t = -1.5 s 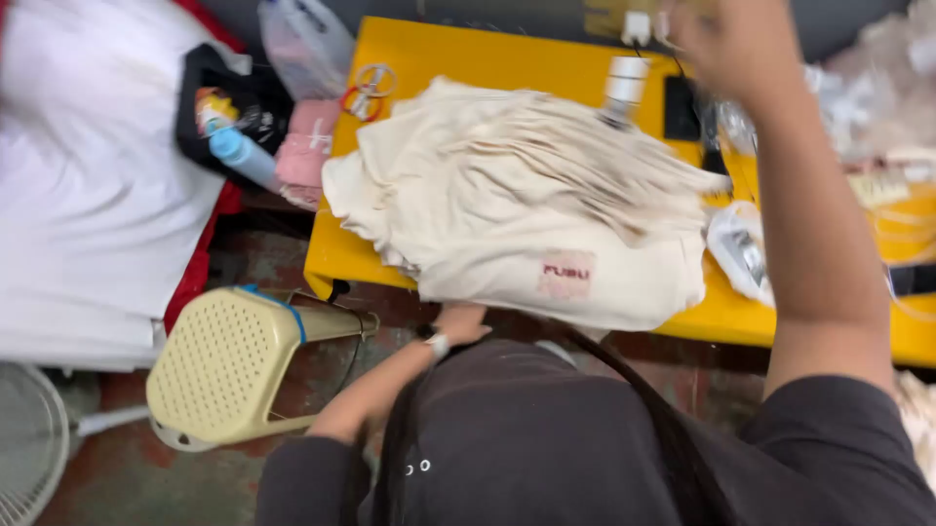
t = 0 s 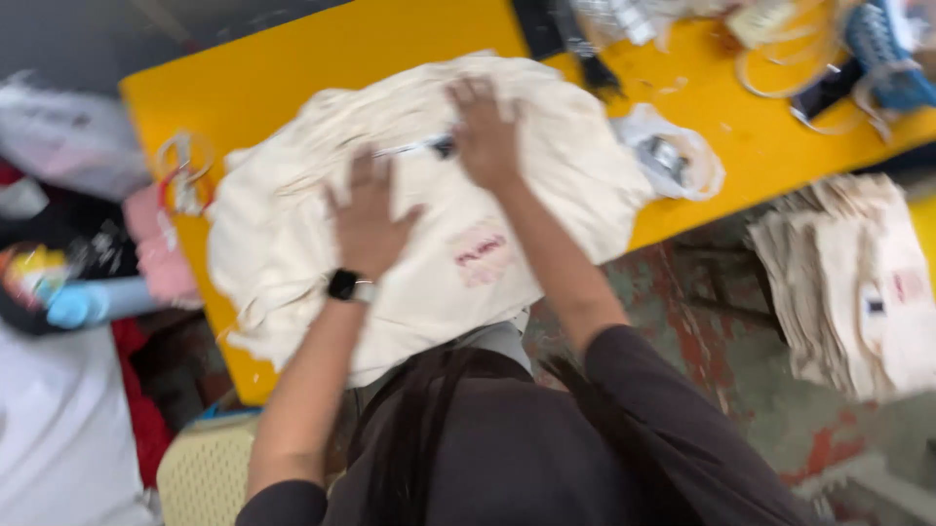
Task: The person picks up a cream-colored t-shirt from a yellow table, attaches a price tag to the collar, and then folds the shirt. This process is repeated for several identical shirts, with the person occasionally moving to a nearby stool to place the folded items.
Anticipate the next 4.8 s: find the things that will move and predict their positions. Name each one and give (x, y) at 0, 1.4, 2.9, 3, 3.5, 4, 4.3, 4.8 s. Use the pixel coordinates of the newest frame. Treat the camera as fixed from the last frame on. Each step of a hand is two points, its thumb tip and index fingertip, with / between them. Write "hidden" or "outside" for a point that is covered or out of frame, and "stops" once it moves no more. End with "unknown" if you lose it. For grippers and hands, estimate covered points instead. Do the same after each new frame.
long black-and-white hang tag: hidden (629, 19) (629, 19) (629, 19) (629, 19) (616, 26) (647, 28) (628, 148)
small FUBU barcode tag: hidden hidden hidden hidden hidden (617, 58) (632, 103) (611, 121)
small white plastic bag of tags: (668, 153) (697, 144) (678, 154) stops
left hand: (422, 209)/(389, 159) (733, 194)/(729, 160) (640, 78)/(643, 87) (660, 66)/(656, 78) (665, 54)/(662, 72) (641, 49)/(632, 47) (659, 93)/(648, 93) (626, 128)/(616, 130)
right hand: (451, 124)/(449, 85) (749, 161)/(748, 158) (684, 50)/(688, 40) (682, 54)/(687, 40) (686, 52)/(697, 28) (628, 38)/(637, 42) (672, 40)/(674, 37) (666, 133)/(649, 134)

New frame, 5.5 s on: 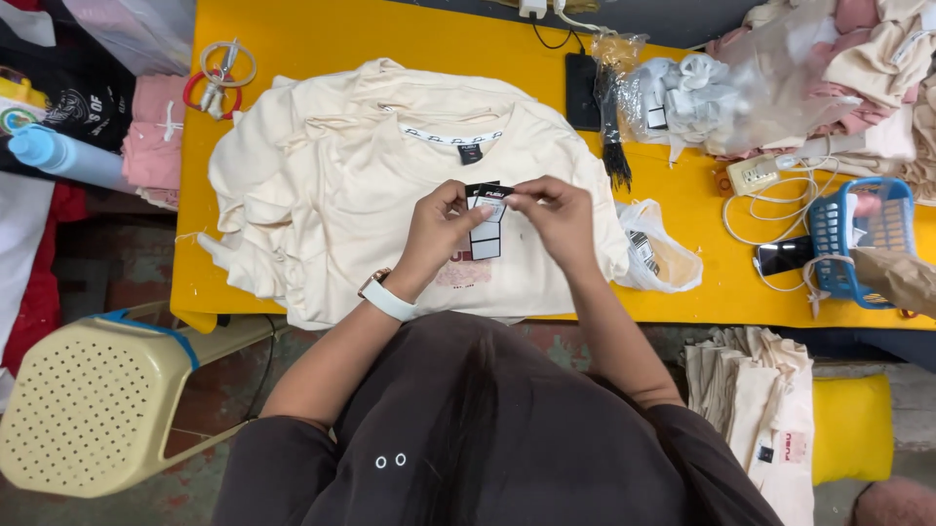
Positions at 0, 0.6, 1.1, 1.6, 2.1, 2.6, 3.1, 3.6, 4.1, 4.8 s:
long black-and-white hang tag: (486, 228) (470, 221) (462, 222) (462, 209) (424, 239) (466, 227) (486, 216) (486, 216) (486, 216) (477, 222)
small FUBU barcode tag: (488, 202) (472, 198) (467, 200) (465, 199) (470, 204) (474, 207) (505, 197) stops
left hand: (484, 209)/(472, 207) (460, 198)/(464, 194) (458, 198)/(460, 197) (458, 210)/(459, 211) (488, 238)/(487, 242) (462, 203)/(462, 200) (467, 152)/(466, 153) (465, 151)/(467, 148) (470, 153)/(469, 152) (518, 235)/(529, 231)
right hand: (505, 201)/(513, 189) (505, 184)/(498, 174) (484, 193)/(483, 185) (479, 195)/(482, 187) (497, 233)/(491, 226) (500, 131)/(502, 128) (496, 149)/(494, 141) (489, 151)/(497, 137) (488, 156)/(494, 124) (452, 153)/(455, 145)

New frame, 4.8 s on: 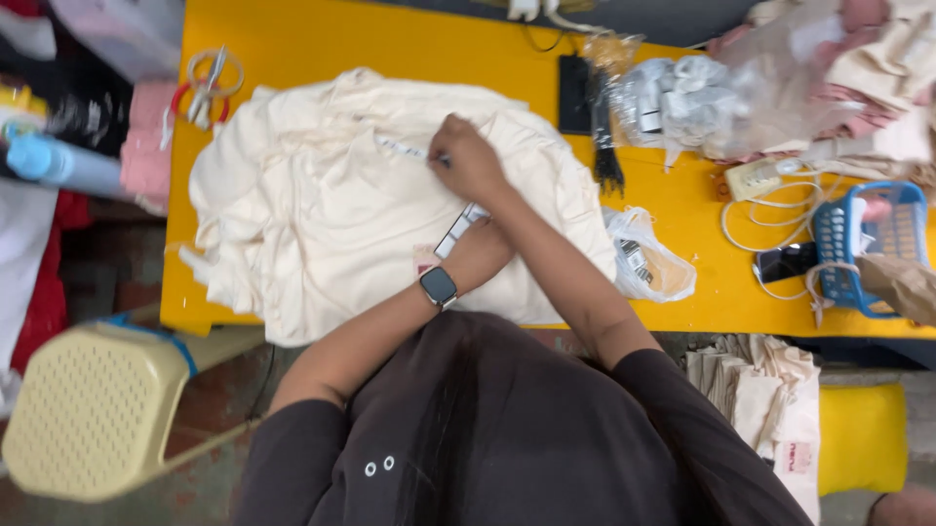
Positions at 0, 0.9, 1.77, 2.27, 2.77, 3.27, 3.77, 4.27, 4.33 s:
cream FUBU t-shirt: (417, 222) (417, 222) (417, 222) (418, 212) (418, 214) (425, 324) (340, 464) (101, 475) (57, 467)
long black-and-white hang tag: (459, 231) (456, 218) (446, 235) (453, 213) (442, 206) (460, 296) (296, 421) (162, 522) (104, 513)
small FUBU barcode tag: (480, 210) (480, 210) (480, 210) (480, 210) (488, 211) (499, 344) hidden hidden hidden
left hand: (502, 244)/(513, 240) (432, 169)/(428, 159) (431, 186)/(429, 185) unknown
right hand: (431, 163)/(433, 155) (455, 164)/(448, 163) (450, 181)/(442, 172) (589, 275)/(605, 275) (606, 278)/(612, 285) (705, 334)/(719, 319) (505, 365)/(507, 314) (74, 333)/(56, 336) (29, 330)/(10, 331)

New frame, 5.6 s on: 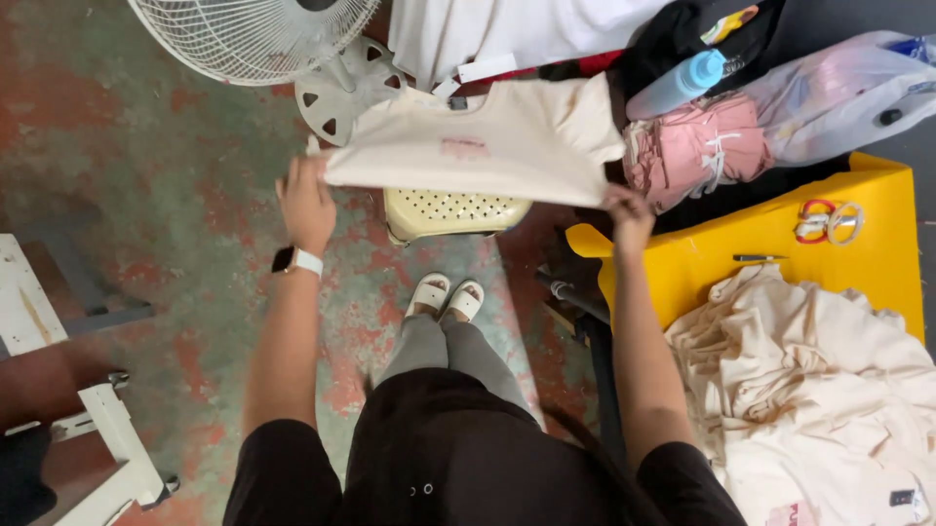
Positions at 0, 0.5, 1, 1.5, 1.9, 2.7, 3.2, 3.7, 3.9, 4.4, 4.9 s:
cream FUBU t-shirt: (468, 143) (495, 155) stops
cream FUBU t-shirt: (819, 460) (819, 460) (815, 477) (781, 442) (786, 453) (825, 457) stops
left hand: (319, 182)/(324, 177) (502, 327)/(503, 316) (901, 473)/(911, 483) outside outside outside outside outside outside outside outside
right hand: (609, 199)/(609, 191) (546, 421)/(552, 413) outside (912, 501)/(904, 501) outside outside outside outside outside outside outside

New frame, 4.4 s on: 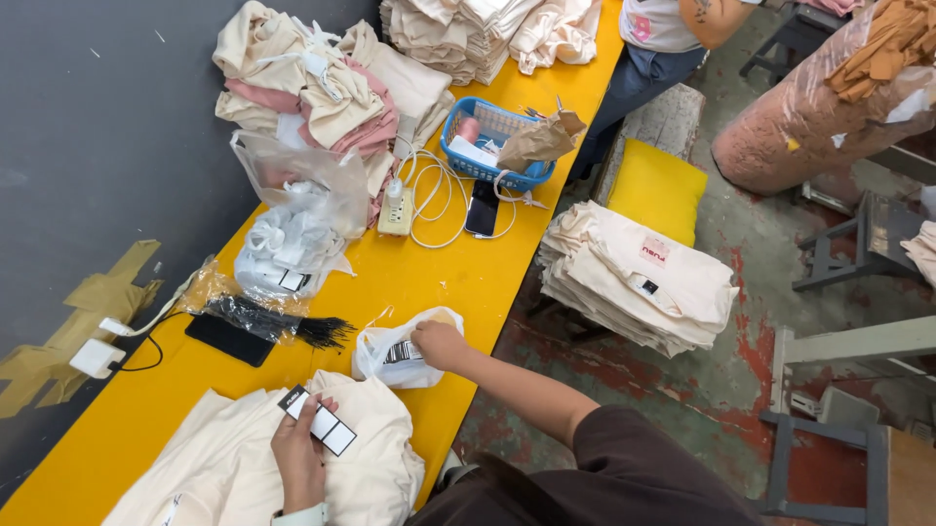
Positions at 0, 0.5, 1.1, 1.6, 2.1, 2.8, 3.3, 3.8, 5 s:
long black-and-white hang tag: (319, 421) (318, 418) (333, 405) (319, 432) (332, 492) outside outside outside outside
small FUBU barcode tag: hidden hidden (400, 332) (315, 415) (316, 476) (272, 523) outside hidden outside
left hand: (312, 397)/(315, 393) (301, 399)/(308, 392) (326, 383)/(316, 383) (305, 415)/(300, 420) (309, 465)/(308, 469) (260, 519)/(269, 514) outside outside outside
right hand: (415, 343)/(423, 345) (414, 349)/(410, 343) (414, 323)/(403, 306) (334, 407)/(343, 390) (273, 381)/(261, 379) (286, 480)/(285, 467) outside outside outside

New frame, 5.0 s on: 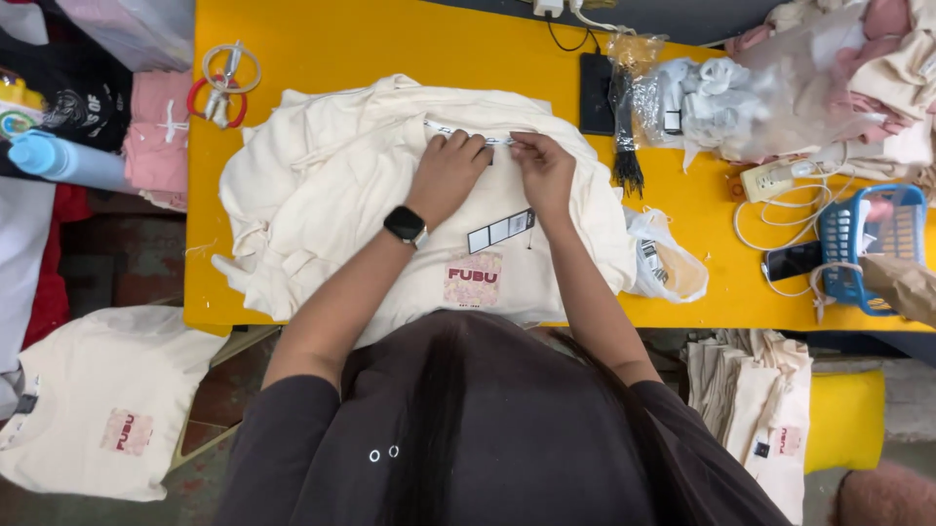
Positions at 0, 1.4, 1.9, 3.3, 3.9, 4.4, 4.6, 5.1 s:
long black-and-white hang tag: (500, 229) (500, 229) (492, 216) hidden (475, 225) (475, 225) (477, 224) (479, 239)
small FUBU barcode tag: (519, 222) (519, 222) (514, 200) hidden (489, 194) (487, 196) (489, 199) (497, 210)
left hand: (479, 161)/(484, 155) (485, 154)/(488, 151) (533, 234)/(537, 235) (520, 211)/(522, 214) (471, 160)/(473, 160) (475, 161)/(477, 161) (475, 160)/(479, 165) (314, 331)/(300, 328)
right hand: (513, 148)/(513, 130) (503, 161)/(509, 147) (471, 156)/(475, 147) (467, 143)/(471, 133) (486, 148)/(477, 148) (486, 151)/(476, 155) (483, 157)/(478, 161) (448, 338)/(450, 320)

